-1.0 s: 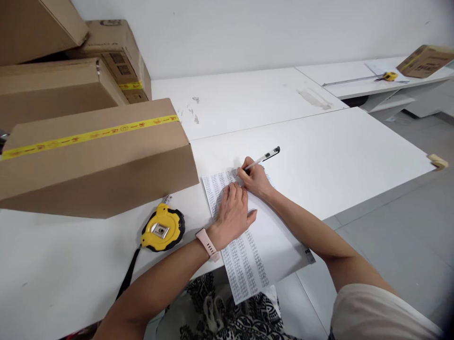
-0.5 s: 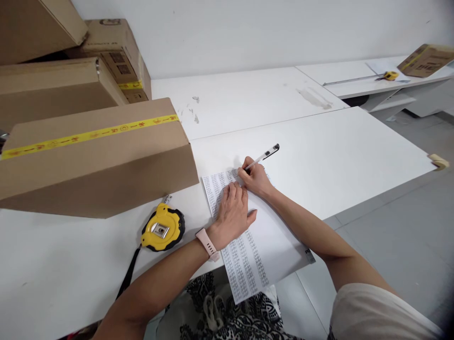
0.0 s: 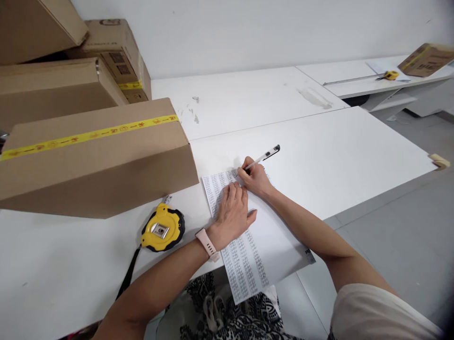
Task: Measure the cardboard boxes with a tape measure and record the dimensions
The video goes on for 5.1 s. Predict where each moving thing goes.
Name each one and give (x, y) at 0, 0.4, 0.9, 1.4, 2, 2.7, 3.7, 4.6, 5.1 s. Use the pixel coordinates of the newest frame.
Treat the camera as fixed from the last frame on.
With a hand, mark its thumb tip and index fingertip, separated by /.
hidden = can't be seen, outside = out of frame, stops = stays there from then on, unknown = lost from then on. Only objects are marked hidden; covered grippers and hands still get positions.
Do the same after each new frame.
yellow and black tape measure: (162, 230) (162, 230) (162, 230) (162, 230) (162, 230) (166, 227) (47, 290) (24, 265) (27, 256)
black and white pen: (261, 158) (262, 158) (262, 157) (262, 158) (253, 180) (246, 207) stops
sealed cardboard box with yellow tape stripe: (103, 159) (103, 159) (103, 159) (103, 159) (103, 159) (103, 159) (103, 159) (103, 159) (100, 168)
left hand: (255, 208)/(242, 186) (256, 208)/(242, 185) (255, 208)/(242, 185) (255, 208)/(242, 186) (255, 208)/(243, 186) (180, 240)/(156, 218) (54, 312)/(52, 245) (30, 292)/(48, 223) (30, 277)/(58, 212)
right hand: (239, 170)/(245, 172) (240, 170)/(245, 172) (240, 170)/(246, 172) (241, 170)/(246, 172) (247, 163)/(239, 162) (245, 169)/(234, 158) (195, 189)/(197, 178) (191, 168)/(192, 155) (179, 172)/(180, 161)

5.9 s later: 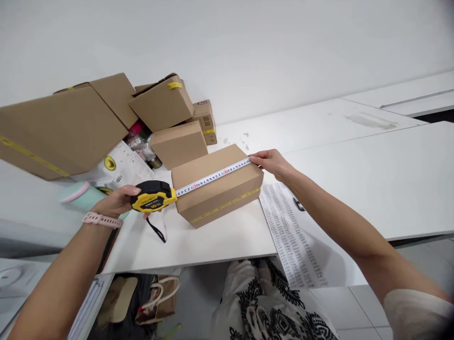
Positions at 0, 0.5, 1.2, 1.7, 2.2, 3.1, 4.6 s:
yellow and black tape measure: (152, 196) (150, 190) (142, 191) (140, 190) (189, 277) (261, 240) (160, 262)
left hand: (142, 190)/(162, 197) (141, 179)/(164, 182) (127, 181)/(146, 187) (123, 183)/(150, 185) (176, 299)/(198, 232) (255, 242)/(260, 222) (157, 278)/(151, 230)
right hand: (246, 159)/(246, 160) (245, 157)/(239, 157) (242, 159)/(239, 156) (242, 159)/(239, 154) (233, 136)/(233, 139) (215, 151)/(216, 153) (256, 164)/(254, 159)

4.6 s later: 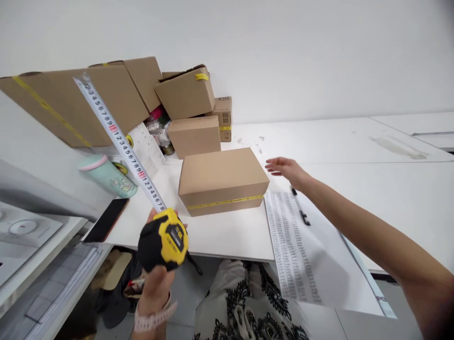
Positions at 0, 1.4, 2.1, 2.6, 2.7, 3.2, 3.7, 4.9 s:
yellow and black tape measure: (163, 242) (229, 213) (233, 204) (237, 214) (238, 213) (233, 218) (233, 214) (226, 208)
black and white pen: (300, 207) (300, 207) (300, 207) (300, 207) (300, 207) (300, 207) (302, 202) (326, 179)
sealed cardboard box with yellow tape stripe: (223, 181) (216, 161) stops
left hand: (163, 255)/(160, 210) (227, 203)/(236, 198) (228, 184)/(236, 183) (234, 195)/(244, 195) (234, 196)/(242, 193) (245, 226)/(217, 184) (237, 225)/(234, 188) (312, 232)/(301, 206)
right hand: (269, 167)/(268, 163) (239, 139)/(232, 126) (227, 138)/(221, 133) (228, 136)/(221, 134) (228, 136)/(221, 134) (240, 127)/(224, 122) (297, 194)/(305, 192) (299, 184)/(300, 187)

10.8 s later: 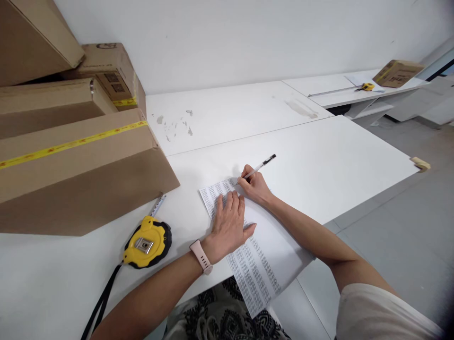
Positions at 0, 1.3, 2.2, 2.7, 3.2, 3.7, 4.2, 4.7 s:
yellow and black tape measure: (147, 243) (151, 239) outside hidden outside outside outside outside
black and white pen: (258, 168) (237, 198) (238, 233) stops
sealed cardboard box with yellow tape stripe: (82, 173) (82, 173) (82, 173) (82, 173) (82, 173) (76, 210) (122, 227) (73, 253)
left hand: (255, 222)/(242, 196) (163, 244)/(136, 222) outside unknown
right hand: (239, 180)/(244, 180) (239, 181)/(223, 176) (112, 267)/(123, 254) (167, 139)/(169, 130) (175, 172)/(180, 164) (158, 178)/(171, 174) (184, 165)/(189, 162) (175, 171)/(163, 170)

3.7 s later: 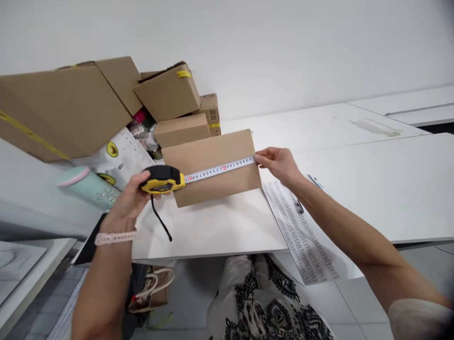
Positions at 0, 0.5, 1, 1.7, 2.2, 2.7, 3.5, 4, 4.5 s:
yellow and black tape measure: (162, 179) (178, 169) (155, 160) (147, 161) (142, 169) (225, 259) (243, 265) (240, 267) (162, 246)
sealed cardboard box with yellow tape stripe: (211, 168) (228, 181) (219, 180) stops
left hand: (153, 174)/(161, 174) (170, 156)/(178, 162) (149, 149)/(154, 153) (138, 154)/(144, 156) (132, 157)/(143, 164) (213, 263)/(230, 234) (225, 263)/(251, 247) (229, 265)/(245, 234) (166, 267)/(161, 222)
right hand: (251, 158)/(255, 159) (261, 157)/(264, 156) (255, 160)/(247, 159) (255, 158)/(245, 152) (255, 156)/(250, 153) (234, 141)/(233, 139) (229, 151)/(234, 154) (229, 152)/(236, 155) (261, 167)/(258, 164)

